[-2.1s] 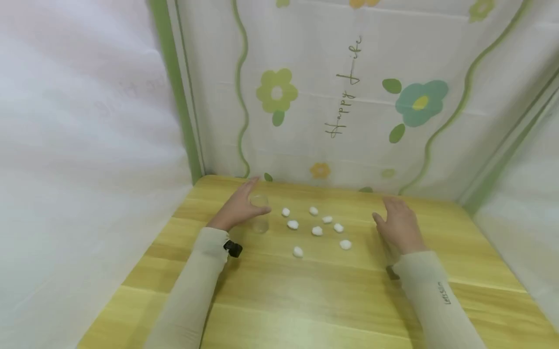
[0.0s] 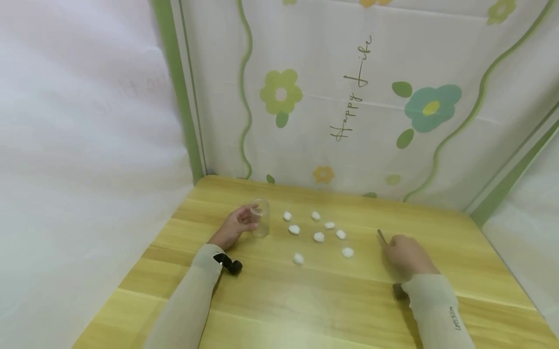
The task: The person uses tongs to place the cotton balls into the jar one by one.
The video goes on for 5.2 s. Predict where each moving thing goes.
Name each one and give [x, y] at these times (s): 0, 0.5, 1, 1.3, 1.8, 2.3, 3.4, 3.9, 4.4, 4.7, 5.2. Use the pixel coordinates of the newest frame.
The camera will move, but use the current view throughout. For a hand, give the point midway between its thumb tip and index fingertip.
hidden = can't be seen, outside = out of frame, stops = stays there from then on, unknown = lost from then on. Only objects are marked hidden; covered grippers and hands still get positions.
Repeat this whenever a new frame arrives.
metal tweezers: [386, 240] [386, 231] [389, 230] [391, 226] [387, 227] [385, 226] [370, 230] [367, 231] stops

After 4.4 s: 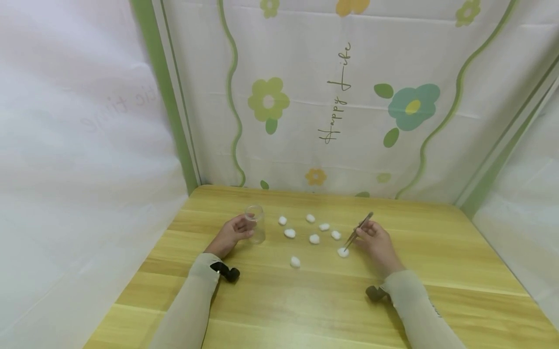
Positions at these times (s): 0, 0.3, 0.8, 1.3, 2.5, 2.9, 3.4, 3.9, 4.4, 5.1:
metal tweezers: [358, 231] [358, 232] [358, 233] [359, 233] [360, 221] [357, 217] [351, 210] [347, 206] [339, 204] [330, 199]
white cotton ball: [343, 252] [343, 253] [343, 254] [344, 254] [344, 241] [340, 236] [334, 230] [329, 226] [321, 223] [312, 219]
right hand: [359, 228] [359, 230] [358, 231] [360, 231] [361, 219] [358, 215] [352, 209] [348, 205] [341, 203] [331, 198]

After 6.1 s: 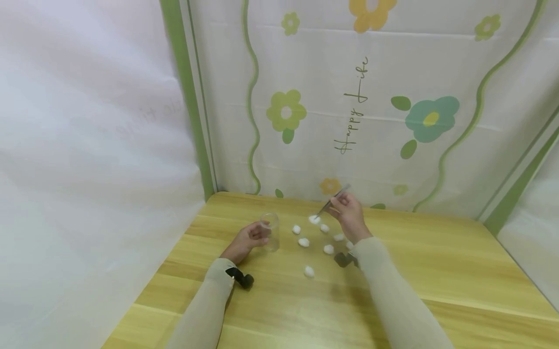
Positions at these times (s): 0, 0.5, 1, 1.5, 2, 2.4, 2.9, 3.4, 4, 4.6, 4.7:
metal tweezers: [333, 201] [325, 197] [318, 194] [311, 193] [304, 191] [300, 193] [295, 196] [290, 197] stops
white cotton ball: [314, 219] [308, 216] [300, 212] [294, 211] [287, 211] [281, 213] [277, 216] [273, 217] stops
right hand: [333, 199] [327, 196] [318, 192] [311, 191] [304, 190] [299, 192] [293, 195] stops

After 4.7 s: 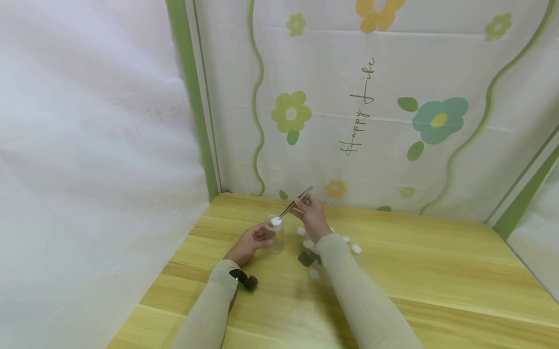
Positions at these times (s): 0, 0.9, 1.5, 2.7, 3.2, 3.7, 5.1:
metal tweezers: [296, 202] [299, 201] [306, 205] [316, 216] [326, 221] [330, 224] [333, 236]
white cotton ball: [276, 221] [280, 245] stops
right hand: [296, 200] [300, 199] [307, 202] [320, 211] [329, 216] [334, 221] [334, 235]

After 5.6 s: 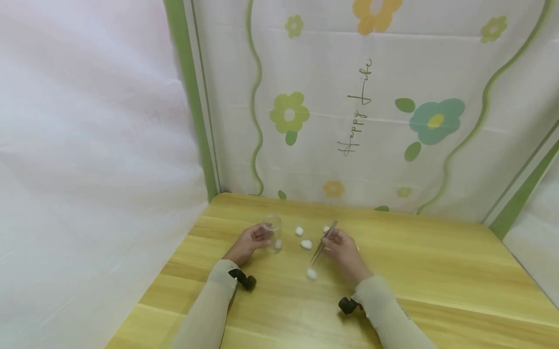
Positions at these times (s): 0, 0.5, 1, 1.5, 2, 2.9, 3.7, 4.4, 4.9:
metal tweezers: [324, 242] [320, 248] [318, 250] [320, 250] [322, 249] [328, 241] [327, 230] [326, 220] [324, 214]
white cotton ball: [312, 273] [312, 273] [312, 273] [312, 276] [314, 276] [318, 266] [315, 254] [314, 244] [310, 237]
right hand: [324, 239] [321, 243] [318, 248] [318, 249] [320, 246] [327, 238] [327, 227] [327, 217] [324, 211]

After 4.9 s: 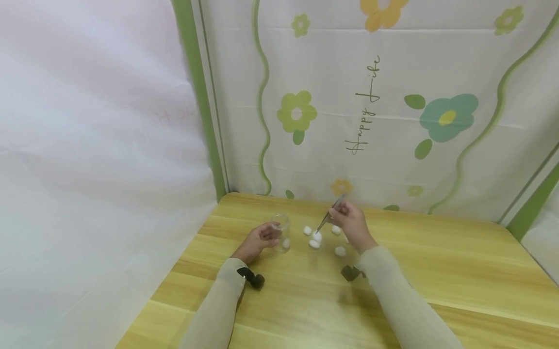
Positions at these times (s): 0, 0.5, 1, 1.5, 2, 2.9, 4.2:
metal tweezers: [331, 213] [328, 208] [325, 204] [318, 199] [309, 197] [303, 201] [304, 205]
white cotton ball: [317, 237] [313, 232] [309, 228] [301, 222] [291, 219] [284, 219] [283, 223]
right hand: [331, 211] [328, 206] [325, 202] [318, 198] [309, 195] [303, 199] [305, 203]

